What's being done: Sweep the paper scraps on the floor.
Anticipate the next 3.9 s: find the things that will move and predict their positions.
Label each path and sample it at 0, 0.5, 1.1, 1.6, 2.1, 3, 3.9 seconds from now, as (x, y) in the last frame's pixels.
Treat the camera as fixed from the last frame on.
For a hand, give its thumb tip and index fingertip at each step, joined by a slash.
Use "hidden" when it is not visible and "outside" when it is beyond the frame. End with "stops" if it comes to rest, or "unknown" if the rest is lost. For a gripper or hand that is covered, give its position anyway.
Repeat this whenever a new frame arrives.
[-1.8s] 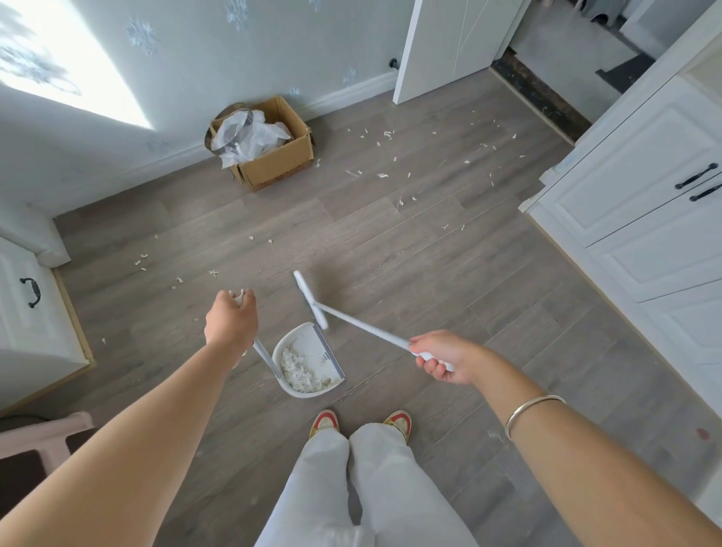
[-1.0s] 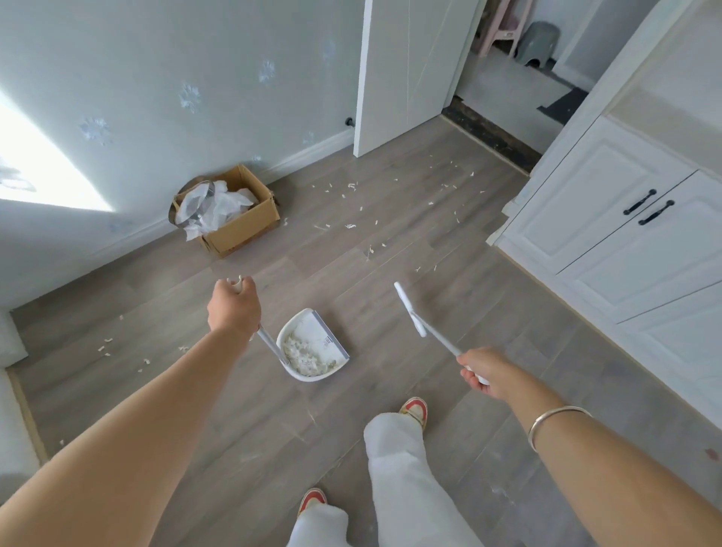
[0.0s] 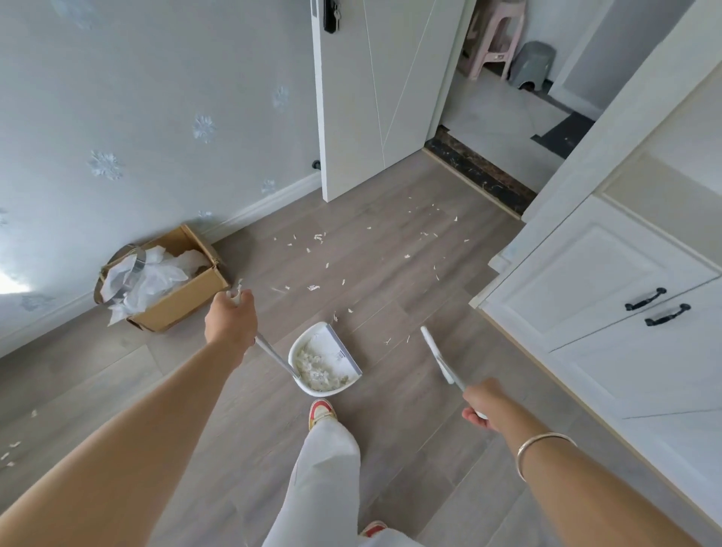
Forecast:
white broom: (449, 371) (354, 288) (322, 231) (329, 174) (303, 152) (278, 167) (273, 197)
white long-handled dustpan: (323, 360) (276, 297) (251, 288) (262, 234) (272, 190) (249, 216) (243, 241)
left hand: (244, 289)/(240, 294) (218, 235)/(220, 249) (177, 237)/(181, 253) (180, 198)/(186, 218) (197, 180)/(204, 192) (163, 203)/(166, 225) (152, 229)/(162, 254)
right hand: (473, 393)/(469, 393) (369, 309)/(367, 304) (352, 247)/(349, 246) (357, 186)/(354, 191) (335, 155)/(330, 165) (310, 148)/(310, 149) (308, 178)/(313, 181)

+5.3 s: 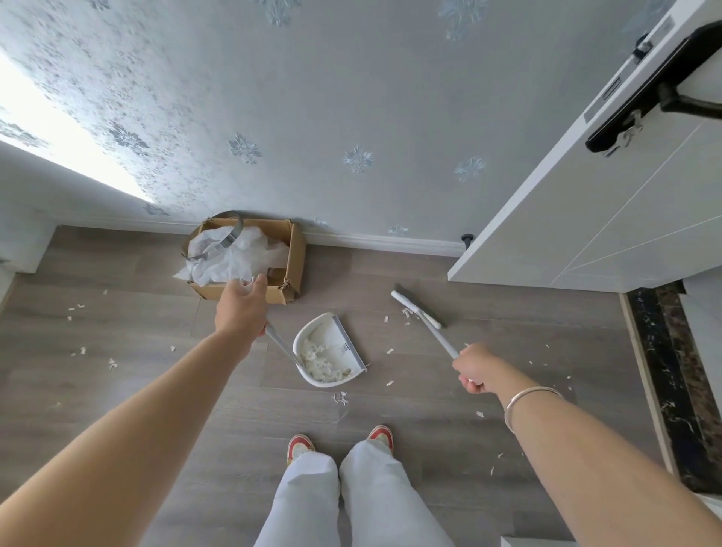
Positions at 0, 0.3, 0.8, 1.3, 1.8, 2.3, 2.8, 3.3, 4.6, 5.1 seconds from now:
white broom: (431, 328) (432, 344) (382, 403) (348, 450) (456, 464) (678, 481) outside (713, 427) (661, 431) outside
white long-handled dustpan: (327, 351) (329, 350) (284, 359) (257, 375) (327, 383) (497, 402) (615, 403) (627, 344) (588, 372) (615, 413)
white paper scraps: (372, 370) (372, 370) (335, 389) (311, 426) (343, 392) stops
left hand: (260, 275)/(254, 288) (271, 274)/(267, 289) (232, 272)/(227, 284) (228, 284)/(225, 289) (306, 284)/(301, 292) (488, 301)/(472, 312) (591, 303)/(577, 311) (624, 256)/(616, 263) (590, 275)/(581, 283) (627, 311)/(609, 317)
right hand: (466, 371)/(459, 371) (470, 380)/(469, 382) (419, 443)/(416, 449) (414, 502)/(409, 498) outside outside outside (711, 466)/(713, 465) outside outside

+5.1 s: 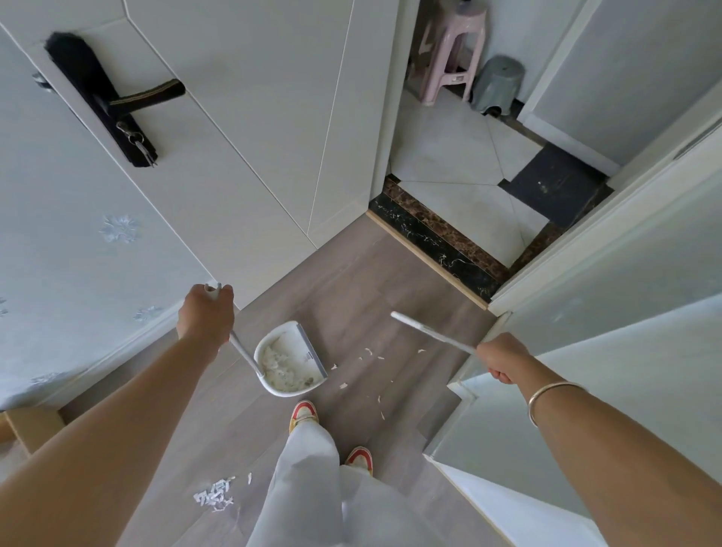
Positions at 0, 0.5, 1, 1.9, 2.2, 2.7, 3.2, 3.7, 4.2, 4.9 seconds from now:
white broom: (438, 336) (433, 373) (348, 419) outside (177, 489) (241, 402) (213, 465) outside (313, 488) (354, 514)
white long-handled dustpan: (289, 360) (308, 374) (212, 451) outside outside outside outside outside outside outside
left hand: (223, 286)/(222, 298) (206, 319)/(209, 331) (93, 403)/(96, 413) outside outside outside outside outside outside outside
right hand: (487, 352)/(488, 365) (466, 392)/(465, 401) (387, 437)/(383, 445) outside (247, 488)/(243, 505) (295, 406)/(296, 419) (282, 444)/(284, 448) (263, 507)/(269, 516) (374, 507)/(367, 535) outside

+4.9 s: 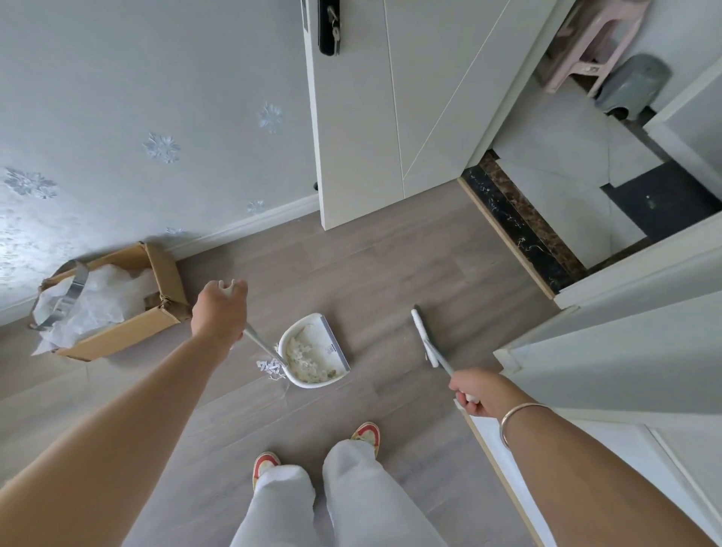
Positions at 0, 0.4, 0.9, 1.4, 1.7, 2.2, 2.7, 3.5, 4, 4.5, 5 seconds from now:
white broom: (438, 355) (347, 378) (224, 413) (166, 424) (145, 431) (73, 484) (108, 432) (98, 467) (110, 447) (148, 377) (169, 332)
white long-handled dustpan: (311, 352) (237, 382) (85, 458) (60, 491) (65, 484) (53, 490) (54, 497) (45, 516) (29, 528) (28, 517) (71, 477)
white paper scraps: (271, 368) (271, 368) (271, 368) (242, 381) (219, 396) (110, 484) (54, 522) (54, 522) (33, 543) (31, 533) (79, 491)
left hand: (238, 280)/(236, 295) (144, 320)/(147, 334) outside outside outside outside outside outside outside outside outside
right hand: (460, 394)/(457, 398) (372, 409)/(369, 411) (245, 436)/(237, 437) (191, 444)/(189, 445) (176, 446)/(167, 450) (138, 444)/(143, 444) (161, 414)/(161, 417) (145, 463)/(149, 464) (166, 426)/(168, 427) (194, 393)/(197, 398) (212, 337)/(217, 343)

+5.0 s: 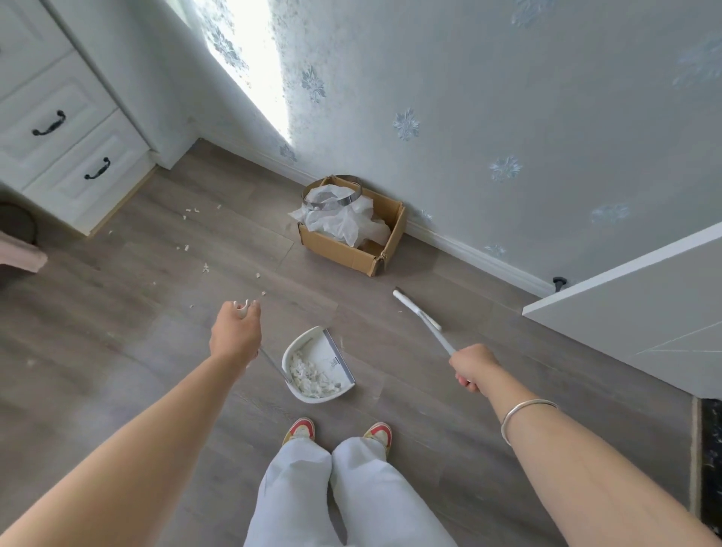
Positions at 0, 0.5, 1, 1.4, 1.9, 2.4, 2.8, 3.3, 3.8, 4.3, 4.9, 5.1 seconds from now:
white broom: (431, 326) (403, 350) (357, 381) (358, 386) (314, 368) (311, 362) (245, 346) (203, 282) (146, 226) (94, 200) outside outside
white long-handled dustpan: (316, 364) (315, 372) (292, 391) (262, 399) (258, 401) (217, 389) (113, 378) (52, 364) (37, 282) outside outside outside
white paper scraps: (309, 377) (309, 384) (286, 403) (258, 414) (252, 413) (212, 403) (111, 392) (57, 378) (50, 299) (9, 259) outside outside
left hand: (252, 301)/(246, 316) (254, 317)/(249, 329) (229, 332)/(225, 345) (199, 345)/(195, 359) (202, 344)/(198, 357) (129, 337)/(134, 353) (2, 345)/(15, 361) outside outside outside outside outside
right hand: (460, 365)/(454, 369) (442, 384)/(445, 387) (441, 401)/(436, 395) (397, 423)/(397, 425) (388, 400)/(386, 394) (357, 387)/(356, 390) (280, 359)/(272, 365) (228, 280)/(219, 288) (160, 225)/(156, 214) (110, 191)/(101, 180) (16, 158)/(3, 146) (19, 144)/(10, 138)

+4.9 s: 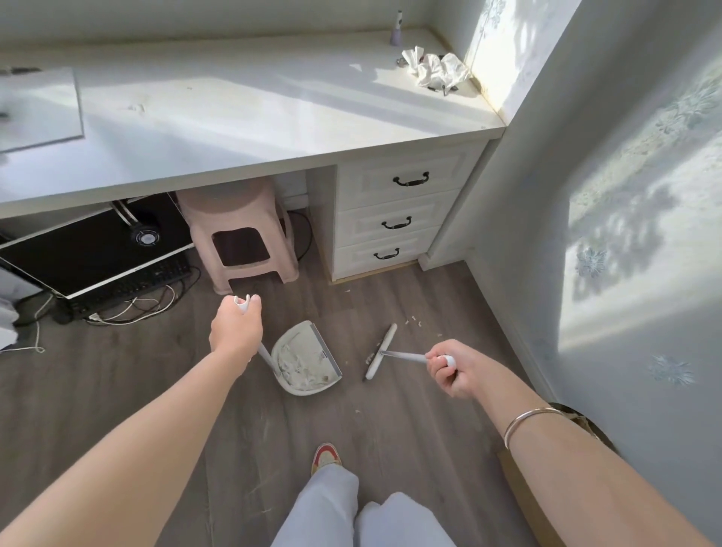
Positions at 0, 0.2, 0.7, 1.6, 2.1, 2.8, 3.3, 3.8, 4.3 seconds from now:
white broom: (398, 354) (407, 336) (468, 318) (406, 330) (401, 322) (338, 358) (377, 321) (385, 271) (378, 276)
white long-handled dustpan: (305, 359) (297, 354) (326, 345) (334, 359) (318, 371) (302, 380) (302, 371) (326, 324) (334, 309)
white paper scraps: (299, 370) (291, 365) (321, 354) (330, 368) (316, 382) (298, 392) (303, 383) (325, 333) (332, 317)
left hand: (252, 296)/(248, 312) (251, 289)/(248, 307) (260, 293)/(258, 308) (273, 310)/(269, 327) (261, 328)/(260, 343) (236, 346)/(236, 363) (247, 328)/(246, 342) (274, 294)/(275, 307) (278, 275)/(278, 288)
right hand: (427, 361)/(433, 357) (437, 348)/(439, 345) (483, 347)/(482, 349) (436, 352)/(438, 354) (429, 349)/(427, 352) (393, 350)/(391, 354) (411, 335)/(412, 339) (424, 293)/(416, 292) (415, 300)/(415, 304)

